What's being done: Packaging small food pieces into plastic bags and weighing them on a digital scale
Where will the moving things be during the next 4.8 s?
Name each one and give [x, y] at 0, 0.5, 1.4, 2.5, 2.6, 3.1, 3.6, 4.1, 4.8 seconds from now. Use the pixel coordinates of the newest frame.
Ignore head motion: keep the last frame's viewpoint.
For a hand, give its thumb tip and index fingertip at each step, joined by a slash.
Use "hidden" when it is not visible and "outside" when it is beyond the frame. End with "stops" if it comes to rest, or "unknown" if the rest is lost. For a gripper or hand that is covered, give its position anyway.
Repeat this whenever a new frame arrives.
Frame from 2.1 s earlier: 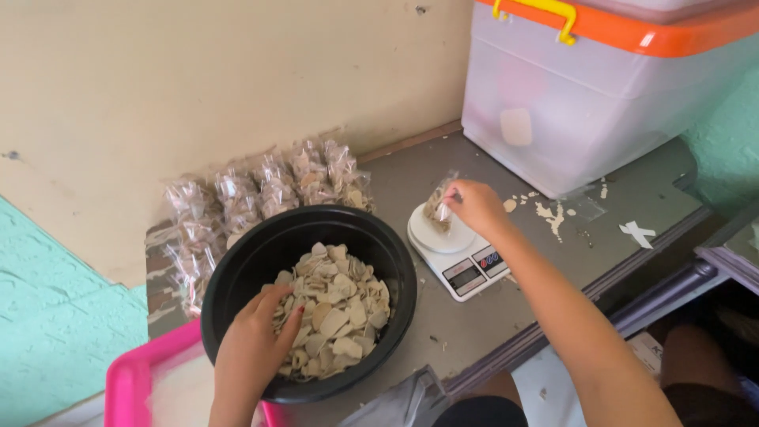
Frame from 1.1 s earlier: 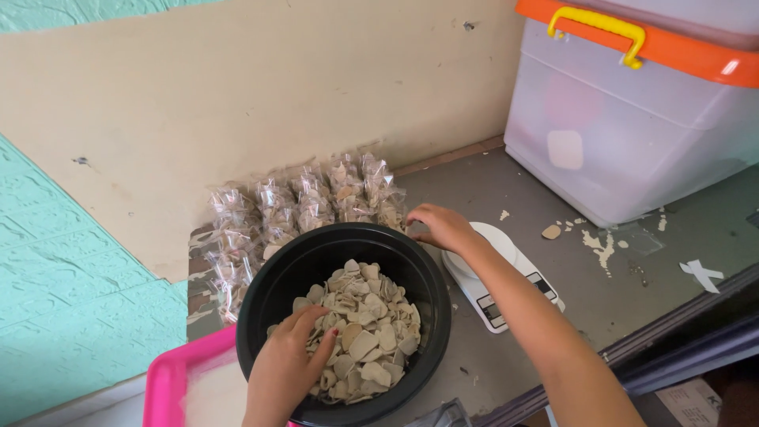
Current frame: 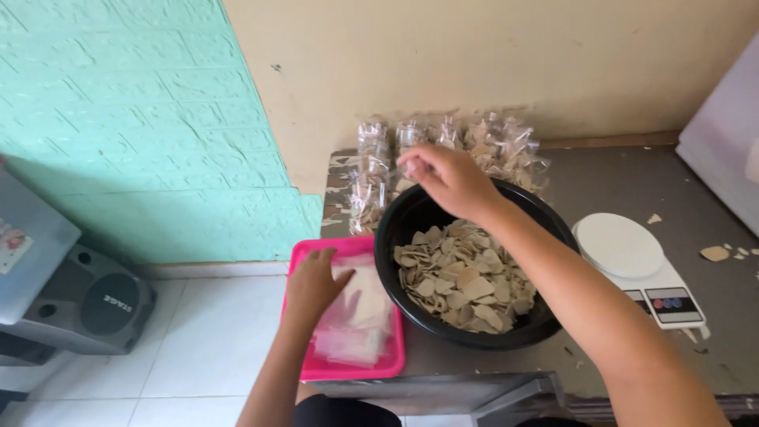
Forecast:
small clear plastic bag: hidden [330, 285] [340, 284] [442, 191] [428, 182] [429, 197] [465, 214] [462, 219] [462, 201]
metal spoon: hidden hidden hidden [497, 209] [498, 216] [487, 185] [519, 174] [529, 190] [475, 181]
left hand: [352, 275]/[335, 252] [333, 275]/[331, 245] [342, 271]/[341, 254] [416, 183]/[418, 177] [416, 184]/[419, 179] [430, 199]/[428, 200] [453, 224]/[451, 222] [446, 227]/[443, 225] [438, 216]/[451, 201]
right hand: [412, 165]/[402, 163] [399, 186]/[396, 189] [403, 193]/[400, 198] [445, 167]/[443, 163] [439, 177]/[437, 174] [511, 129]/[488, 144] [595, 117]/[555, 142] [605, 112]/[561, 137] [525, 130]/[494, 153]

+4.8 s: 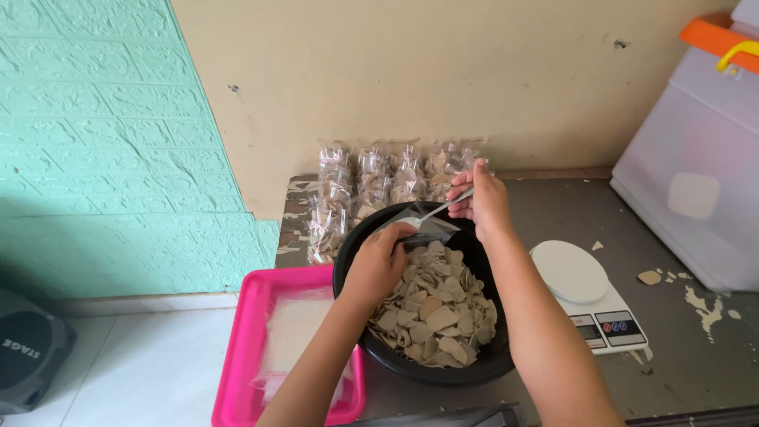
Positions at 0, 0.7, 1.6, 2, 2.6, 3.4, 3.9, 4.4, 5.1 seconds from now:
small clear plastic bag: [425, 230] [386, 228] [384, 223] [388, 218] [385, 224] [381, 226] [378, 226] [379, 228] [371, 228]
metal spoon: [436, 210] [405, 205] [415, 211] [466, 180] [462, 226] [421, 235] [422, 230] [412, 236] [411, 242]
left hand: [401, 245]/[413, 230] [366, 213]/[377, 215] [348, 213]/[375, 208] [349, 212]/[377, 209] [349, 210]/[378, 209] [350, 212]/[378, 210] [343, 213]/[371, 210] [342, 213]/[371, 210] [336, 215]/[365, 207]
right hand: [482, 162]/[454, 183] [441, 178]/[434, 181] [452, 177]/[435, 175] [527, 155]/[511, 153] [462, 188]/[456, 193] [439, 205]/[428, 214] [435, 197]/[428, 204] [417, 214]/[408, 223] [426, 213]/[416, 223]

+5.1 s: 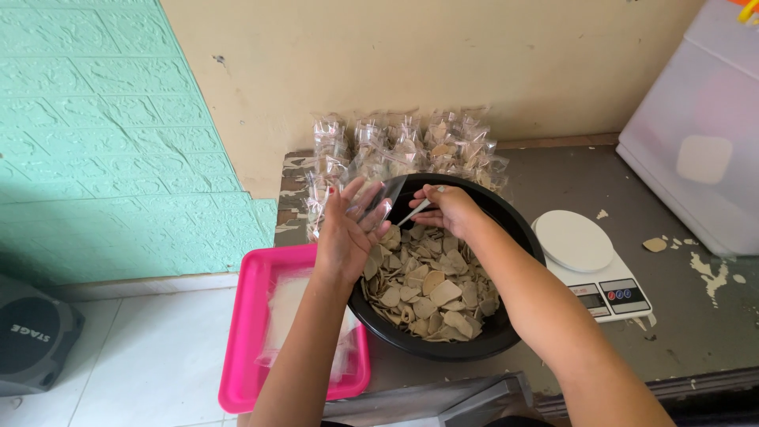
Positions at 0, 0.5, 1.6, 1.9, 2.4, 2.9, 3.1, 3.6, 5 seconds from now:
metal spoon: [410, 215] [422, 206] [432, 141] [440, 119] [448, 190] [429, 207] [425, 210] [421, 213] [442, 187]
right hand: [425, 185]/[415, 196] [440, 173]/[431, 182] [456, 93]/[446, 104] [485, 58]/[472, 69] [446, 161]/[441, 160] [441, 177]/[433, 184] [438, 182]/[429, 191] [436, 186]/[426, 195] [473, 152]/[463, 161]

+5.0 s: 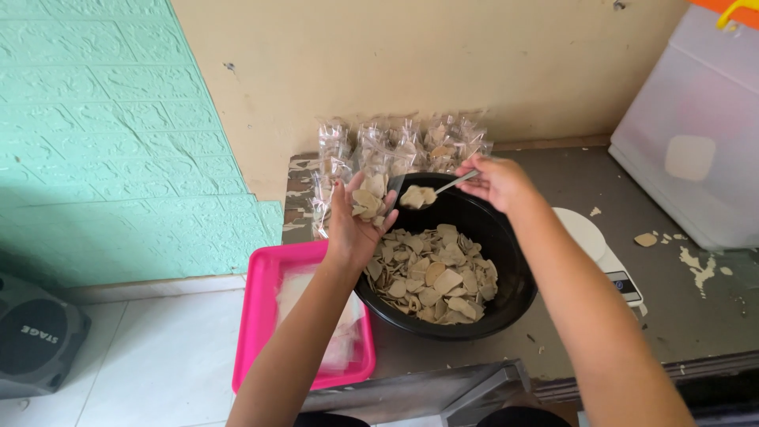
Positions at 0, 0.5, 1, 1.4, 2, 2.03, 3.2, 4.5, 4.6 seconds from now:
metal spoon: [445, 187] [448, 134] [461, 161] [436, 204] [421, 215] [421, 218] [420, 222] [463, 142] [459, 127]
right hand: [474, 154]/[465, 163] [482, 94]/[471, 105] [507, 131]/[493, 136] [443, 174]/[438, 178] [437, 181]/[428, 192] [435, 183]/[426, 194] [432, 195]/[424, 205] [496, 106]/[484, 117] [492, 88]/[481, 100]

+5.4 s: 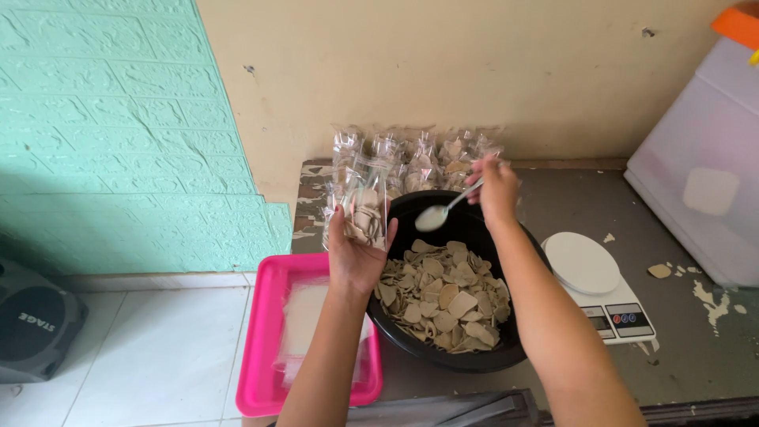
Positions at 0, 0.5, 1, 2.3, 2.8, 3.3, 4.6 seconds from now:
small clear plastic bag: [364, 206] [365, 207] [364, 207] [369, 207] [379, 210] [386, 212] [354, 208]
metal spoon: [455, 200] [434, 223] [423, 229] [436, 211] [474, 142] [429, 161] [484, 153]
left hand: [336, 205]/[364, 194] [343, 205]/[364, 200] [342, 202]/[368, 197] [343, 205]/[370, 200] [349, 206]/[376, 201] [353, 206]/[382, 202] [327, 206]/[356, 192]
right hand: [493, 155]/[476, 168] [437, 192]/[431, 206] [436, 198]/[426, 212] [465, 175]/[452, 186] [514, 100]/[497, 114] [455, 113]/[443, 130] [534, 107]/[511, 120]

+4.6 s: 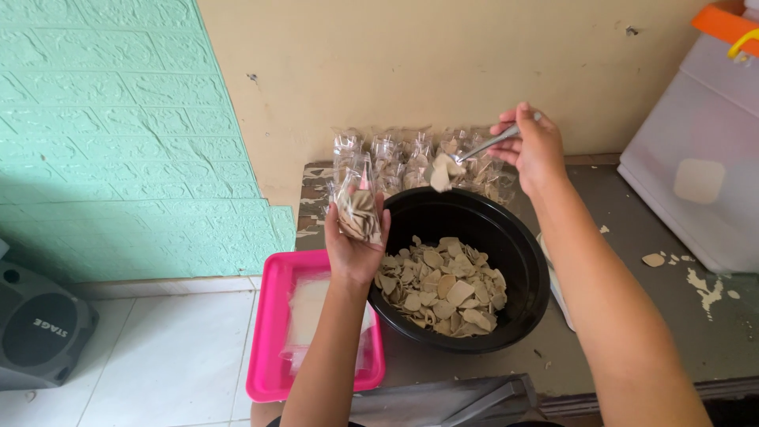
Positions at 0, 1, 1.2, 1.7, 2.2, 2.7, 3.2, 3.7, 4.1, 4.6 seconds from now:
small clear plastic bag: [358, 204] [388, 211] [456, 226] [593, 240] [581, 250] [582, 251] [582, 251] [584, 251] [582, 202] [516, 144]
left hand: [333, 201]/[359, 187] [357, 199]/[385, 195] [366, 202]/[389, 192] [367, 206]/[388, 196] [366, 206]/[386, 198] [366, 206]/[386, 200] [367, 207]/[386, 202] [377, 207]/[395, 202] [371, 209]/[390, 205] [370, 215]/[390, 211]
right hand: [526, 102]/[505, 115] [409, 210]/[407, 206] [475, 204]/[474, 197] [613, 233]/[617, 233] [622, 267]/[621, 258] [672, 285]/[666, 282] [626, 257]/[621, 253] [609, 254]/[612, 260] [603, 196]/[591, 197] [532, 140]/[525, 138]

